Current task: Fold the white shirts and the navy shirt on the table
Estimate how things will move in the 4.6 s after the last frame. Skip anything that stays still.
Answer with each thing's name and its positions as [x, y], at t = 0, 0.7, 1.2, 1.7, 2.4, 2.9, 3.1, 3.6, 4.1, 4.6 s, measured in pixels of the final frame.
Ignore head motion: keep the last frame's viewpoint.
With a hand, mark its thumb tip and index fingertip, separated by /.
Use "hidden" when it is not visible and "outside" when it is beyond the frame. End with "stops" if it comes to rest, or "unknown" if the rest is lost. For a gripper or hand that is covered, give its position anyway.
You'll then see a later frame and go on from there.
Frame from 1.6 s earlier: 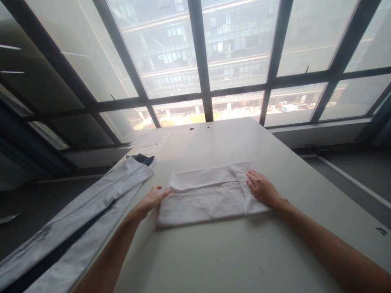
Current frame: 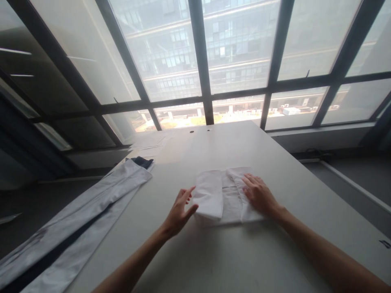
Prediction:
left hand: [198, 202]/[197, 187] [204, 217]/[196, 192] [199, 231]/[208, 214] [211, 190]/[209, 179] [213, 194]/[213, 182] [222, 182]/[221, 172] [225, 181]/[223, 171] [224, 180]/[223, 171] [211, 215]/[214, 204] [191, 231]/[198, 232]
right hand: [243, 189]/[239, 180] [223, 221]/[207, 201] [239, 212]/[215, 209] [218, 171]/[214, 168] [213, 201]/[208, 190] [217, 254]/[211, 218] [216, 252]/[208, 226] [220, 240]/[208, 228] [225, 228]/[213, 218] [226, 225]/[213, 218]

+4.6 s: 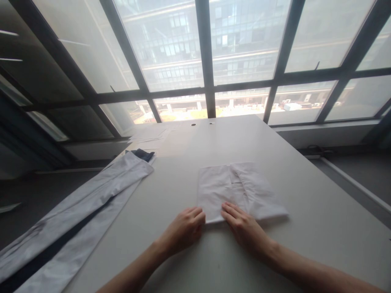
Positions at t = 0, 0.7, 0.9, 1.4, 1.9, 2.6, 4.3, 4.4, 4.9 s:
white shirt: [237, 191] [237, 191] [238, 192] [235, 189] [236, 188] [234, 190] [224, 190] [222, 190] [212, 193]
left hand: [196, 226]/[203, 227] [208, 220]/[212, 201] [214, 206]/[220, 191] [226, 177]/[224, 167] [235, 179]/[230, 167] [231, 178]/[226, 167] [223, 183]/[226, 174] [220, 181]/[224, 174] [203, 173]/[209, 174]
right hand: [232, 221]/[218, 213] [225, 235]/[223, 214] [224, 234]/[218, 216] [222, 231]/[217, 215] [221, 233]/[215, 217] [259, 171]/[261, 174] [230, 168]/[232, 162] [226, 169]/[228, 162] [218, 167]/[217, 165]

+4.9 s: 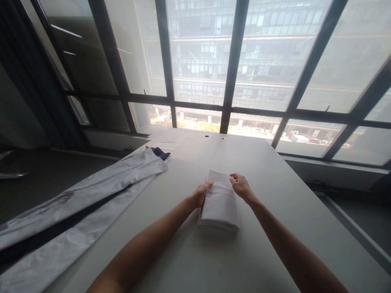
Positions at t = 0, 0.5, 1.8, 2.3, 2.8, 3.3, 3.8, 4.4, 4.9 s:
white shirt: [219, 201] [216, 202] [215, 204] [232, 208] [231, 210] [232, 210] [231, 210] [240, 206] [239, 207]
right hand: [228, 178]/[227, 176] [219, 184]/[223, 177] [211, 209]/[209, 193] [262, 191]/[256, 185] [236, 219]/[235, 200] [259, 202]/[251, 197] [244, 220]/[242, 201] [263, 208]/[254, 199] [264, 201]/[266, 206]

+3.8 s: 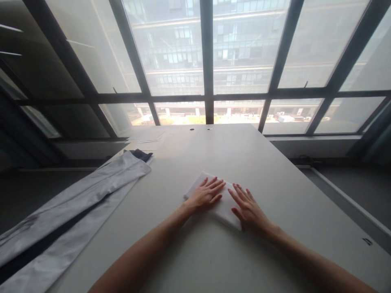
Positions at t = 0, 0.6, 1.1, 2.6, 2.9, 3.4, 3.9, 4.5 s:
white shirt: [219, 200] [228, 195] [228, 196] [226, 195] [222, 195] [227, 197] stops
left hand: [222, 197]/[227, 185] [197, 181]/[202, 176] [199, 181]/[200, 185] [224, 196]/[223, 182] [215, 185]/[210, 175] [209, 183]/[207, 175] [220, 212]/[228, 195] [221, 217]/[231, 199]
right hand: [232, 207]/[229, 189] [249, 193]/[241, 185] [251, 185]/[253, 190] [230, 184]/[230, 177] [233, 190]/[238, 180] [248, 198]/[245, 187] [249, 215]/[248, 210] [247, 214]/[249, 215]

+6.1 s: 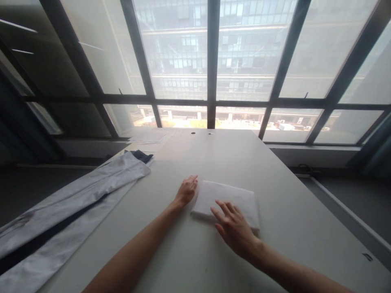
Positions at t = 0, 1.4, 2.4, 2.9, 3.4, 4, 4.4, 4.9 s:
white shirt: [225, 205] [255, 152] stops
left hand: [196, 181]/[198, 177] [199, 184]/[200, 180] [198, 185]/[200, 181] [231, 161]/[233, 157] [244, 154]/[245, 156] [245, 157]/[247, 153] [238, 159]/[237, 154] [189, 183]/[192, 177]
right hand: [220, 221]/[212, 211] [249, 159]/[251, 156] [257, 160]/[255, 157] [258, 161]/[257, 159] [251, 160]/[251, 158] [258, 156]/[259, 152] [256, 157]/[258, 153] [251, 160]/[251, 157]

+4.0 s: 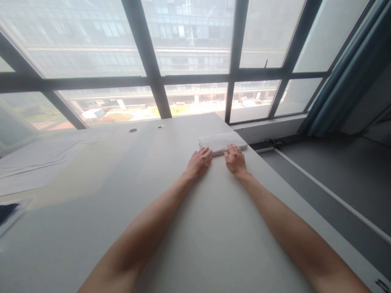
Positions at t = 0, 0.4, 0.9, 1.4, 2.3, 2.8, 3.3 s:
left hand: [210, 158]/[212, 150] [199, 165]/[198, 156] [109, 247]/[122, 223] [102, 261]/[112, 236] [105, 263]/[113, 238] [96, 270]/[102, 247] outside
right hand: [226, 154]/[226, 146] [224, 155]/[226, 147] [217, 162]/[218, 155] [217, 173]/[218, 169] [199, 202]/[201, 188] [201, 201]/[203, 189] [202, 200]/[205, 188]

